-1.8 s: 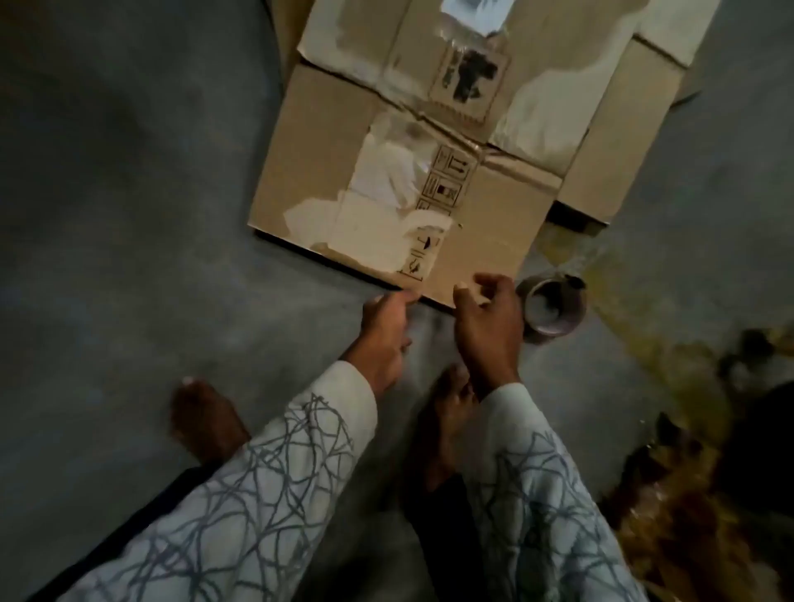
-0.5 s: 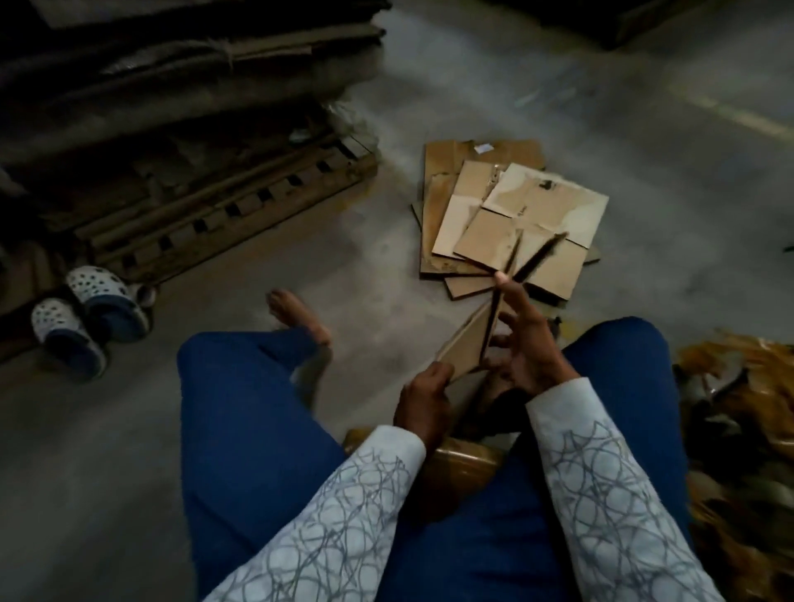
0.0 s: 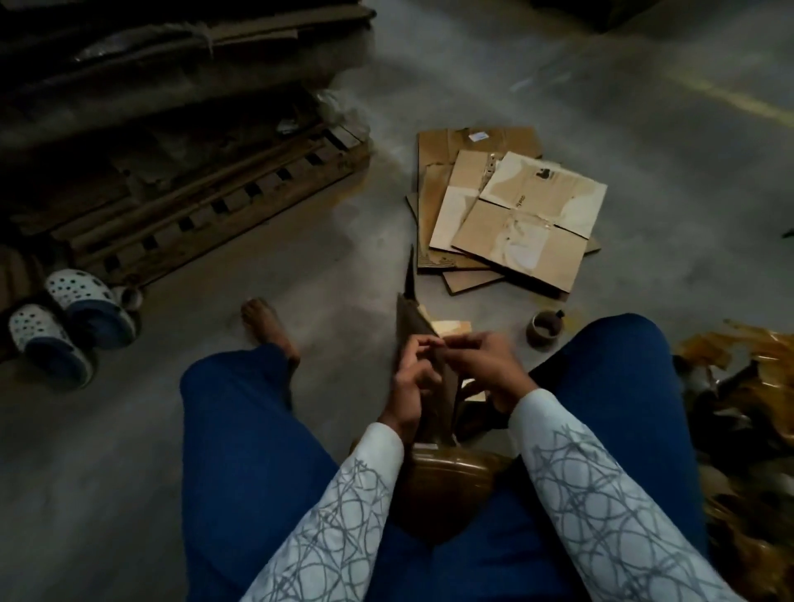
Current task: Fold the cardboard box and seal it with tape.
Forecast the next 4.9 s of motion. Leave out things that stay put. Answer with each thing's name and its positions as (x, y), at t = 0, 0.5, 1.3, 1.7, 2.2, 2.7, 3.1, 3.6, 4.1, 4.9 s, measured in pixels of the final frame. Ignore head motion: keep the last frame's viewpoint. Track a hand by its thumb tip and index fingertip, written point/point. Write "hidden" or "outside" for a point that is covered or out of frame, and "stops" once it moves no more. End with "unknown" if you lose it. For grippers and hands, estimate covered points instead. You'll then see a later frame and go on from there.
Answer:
cardboard box: (424, 354) (421, 358) (424, 308) (350, 264) (347, 285) (348, 302) (360, 320) (362, 313) (350, 315) (355, 311)
left hand: (443, 369)/(445, 347) (439, 344)/(459, 357) (395, 345)/(388, 326) (329, 307)/(306, 281) (314, 333)/(293, 311) (308, 342)/(309, 339) (321, 354)/(312, 349) (307, 342)/(298, 338) (304, 349)/(300, 344) (319, 353)/(299, 339)
right hand: (436, 351)/(435, 342) (441, 372)/(434, 355) (456, 317)/(460, 326) (390, 283)/(394, 282) (373, 282)/(383, 297) (427, 305)/(424, 315) (440, 322)/(434, 333) (417, 312)/(412, 317) (397, 358)/(398, 345) (392, 358)/(386, 343)

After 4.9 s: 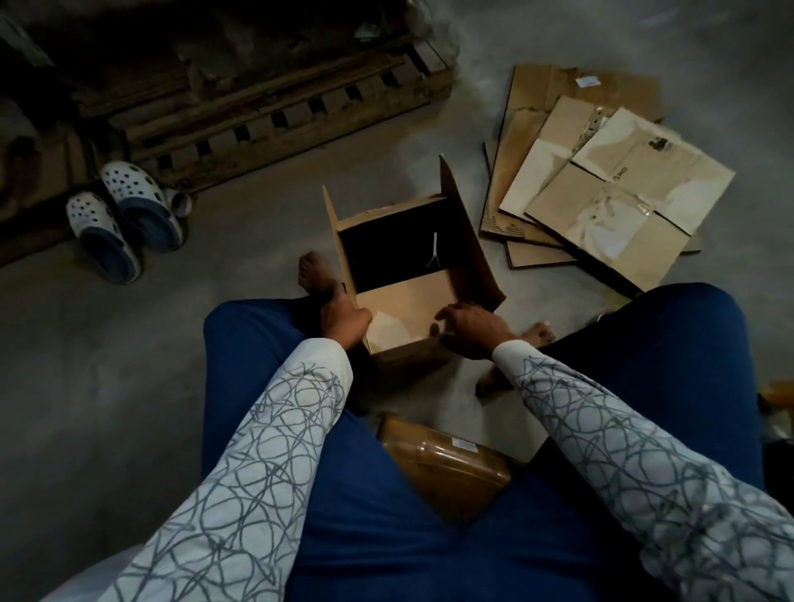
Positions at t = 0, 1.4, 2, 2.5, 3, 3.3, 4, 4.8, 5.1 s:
brown tape roll: (610, 323) (610, 323) (610, 323) (610, 323) (610, 323) (610, 323) (625, 318) (537, 233) (419, 210)
blue-handled cutter blade: hidden hidden hidden hidden hidden (652, 305) (654, 303) (575, 203) (453, 155)
left hand: (364, 315)/(345, 293) (409, 297)/(382, 264) (428, 347)/(418, 306) (431, 345)/(420, 305) (420, 339)/(418, 298) (477, 317)/(490, 290) (580, 328)/(586, 319) (515, 268)/(508, 262) (394, 199)/(392, 200)
right hand: (441, 335)/(437, 316) (433, 293)/(449, 272) (423, 351)/(427, 312) (423, 345)/(428, 313) (450, 321)/(441, 313) (519, 319)/(512, 307) (600, 323)/(614, 318) (549, 260)/(542, 256) (429, 255)/(430, 245)

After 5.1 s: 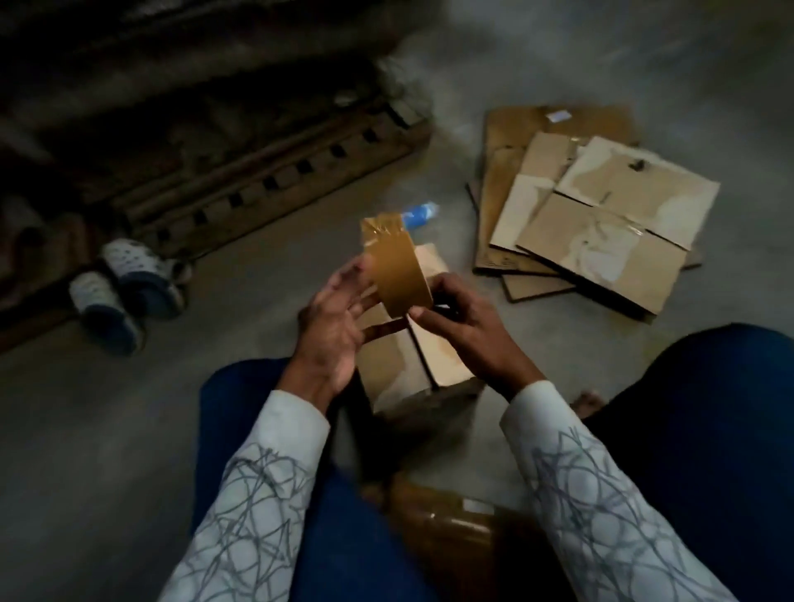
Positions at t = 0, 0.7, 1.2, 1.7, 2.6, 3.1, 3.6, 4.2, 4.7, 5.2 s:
brown tape roll: (397, 267) (429, 368) (436, 386) (436, 385) (430, 387) (480, 444) (462, 450) (424, 378) (407, 348) (409, 331)
blue-handled cutter blade: (418, 216) (424, 345) (427, 361) (415, 356) (415, 362) (341, 333) (372, 306) (395, 256) (388, 249) (385, 238)
left hand: (368, 262)/(370, 259) (404, 359)/(403, 352) (406, 364)/(406, 361) (397, 357)/(397, 360) (391, 361)/(391, 366) (323, 342)/(325, 342) (355, 311)/(355, 318) (379, 260)/(377, 265) (374, 253)/(372, 257) (370, 245)/(366, 250)
right hand: (412, 311)/(413, 300) (432, 374)/(428, 366) (432, 394)/(443, 365) (429, 392)/(438, 356) (424, 397)/(430, 363) (441, 407)/(449, 403) (430, 409)/(443, 405) (399, 348)/(420, 345) (392, 315)/(412, 321) (394, 300)/(415, 312)

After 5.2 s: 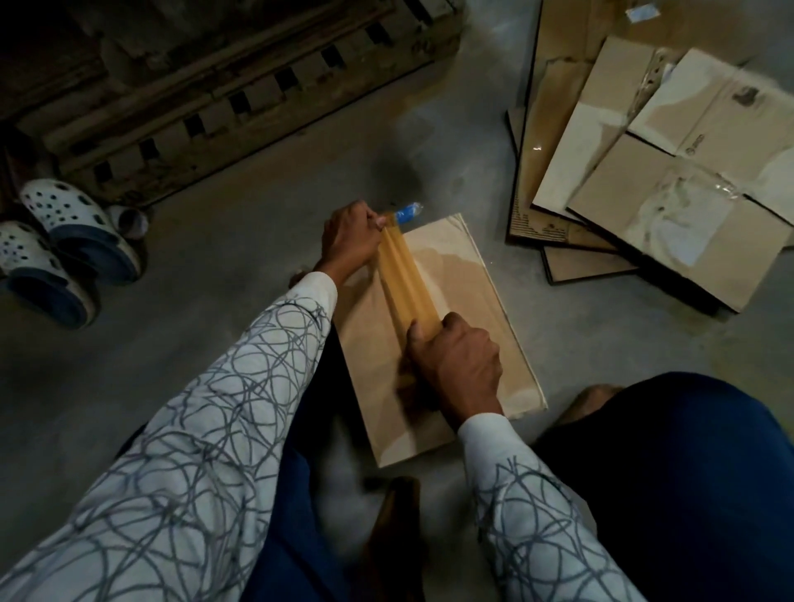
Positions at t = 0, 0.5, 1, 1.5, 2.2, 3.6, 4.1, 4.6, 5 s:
cardboard box: (432, 338) (432, 338) (432, 338) (432, 338) (430, 344) (427, 352) (433, 378) (428, 351) (436, 330)
brown tape roll: (434, 357) (429, 352) (428, 355) (432, 360) (468, 456) (466, 438) (477, 454) (468, 440) (493, 427)
left hand: (380, 216)/(373, 221) (378, 219)/(372, 224) (380, 231)/(363, 218) (367, 269)/(380, 242) (369, 271)/(386, 244) (434, 467)/(454, 411) (457, 499)/(476, 468) (405, 384)/(417, 371) (381, 292)/(332, 253)
right hand: (416, 317)/(443, 328) (410, 313)/(438, 323) (415, 316)/(445, 319) (410, 323)/(443, 326) (454, 438)/(481, 441) (461, 438)/(512, 432) (494, 451)/(492, 454) (468, 429)/(484, 419) (492, 413)/(500, 402)

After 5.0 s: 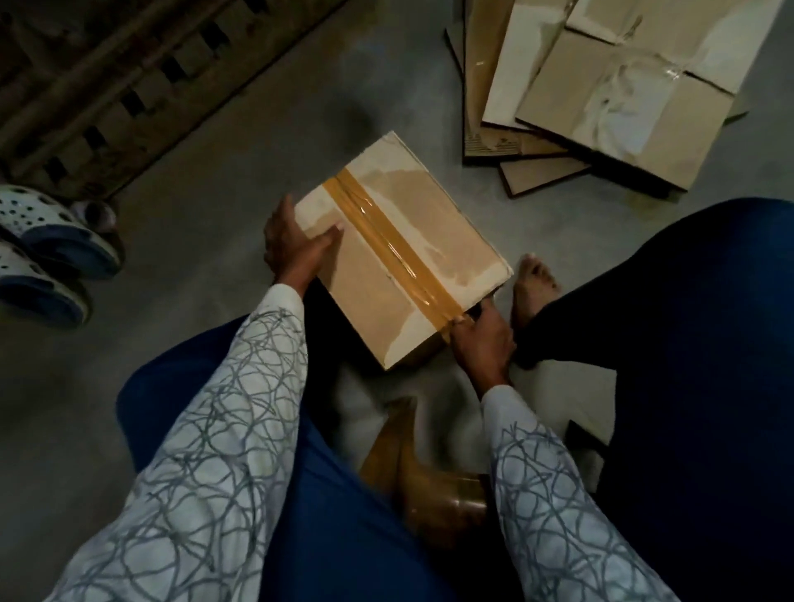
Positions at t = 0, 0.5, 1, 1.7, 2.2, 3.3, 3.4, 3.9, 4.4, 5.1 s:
cardboard box: (395, 248) (412, 221) (426, 230) (422, 230) (405, 237) (373, 248) (373, 248) (373, 248) (373, 248) (395, 248)
brown tape roll: (469, 333) (504, 183) (516, 192) stops
blue-handled cutter blade: hidden hidden hidden hidden hidden (311, 240) (314, 243) (324, 220) (374, 218) (414, 248)
left hand: (341, 225)/(289, 198) (358, 278)/(330, 283) (397, 277)/(375, 241) (384, 274)/(340, 245) (334, 266)/(336, 263) (313, 271)/(313, 270) (314, 271)/(307, 274) (311, 259)/(308, 257) (287, 247)/(287, 243) (296, 275)/(296, 271)
right hand: (457, 312)/(464, 303) (493, 175)/(504, 163) (408, 278)/(394, 246) (468, 237)/(478, 202) (454, 244)/(468, 209) (300, 239)/(312, 221) (302, 228)/(319, 214) (325, 211)/(333, 200) (393, 193)/(395, 205) (437, 227)/(427, 239)

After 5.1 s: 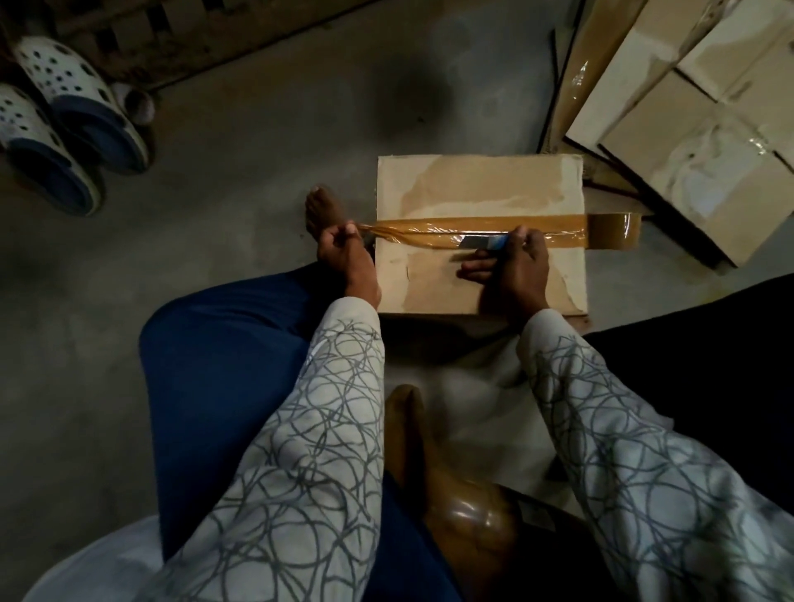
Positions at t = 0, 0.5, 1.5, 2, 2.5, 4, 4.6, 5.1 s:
brown tape roll: (614, 231) (614, 231) (614, 231) (614, 231) (614, 231) (635, 207) (619, 215) (618, 216)
blue-handled cutter blade: (489, 242) (488, 244) hidden hidden hidden (607, 254) (603, 255) (591, 247)
left hand: (354, 232)/(354, 228) (352, 245)/(346, 244) (387, 237)/(384, 240) unknown
right hand: (522, 228)/(506, 237) (516, 229)/(502, 237) (383, 231)/(413, 218) (370, 236)/(392, 217) (390, 215)/(399, 223) (606, 250)/(607, 247) (610, 241)/(605, 238) (606, 257)/(598, 255)

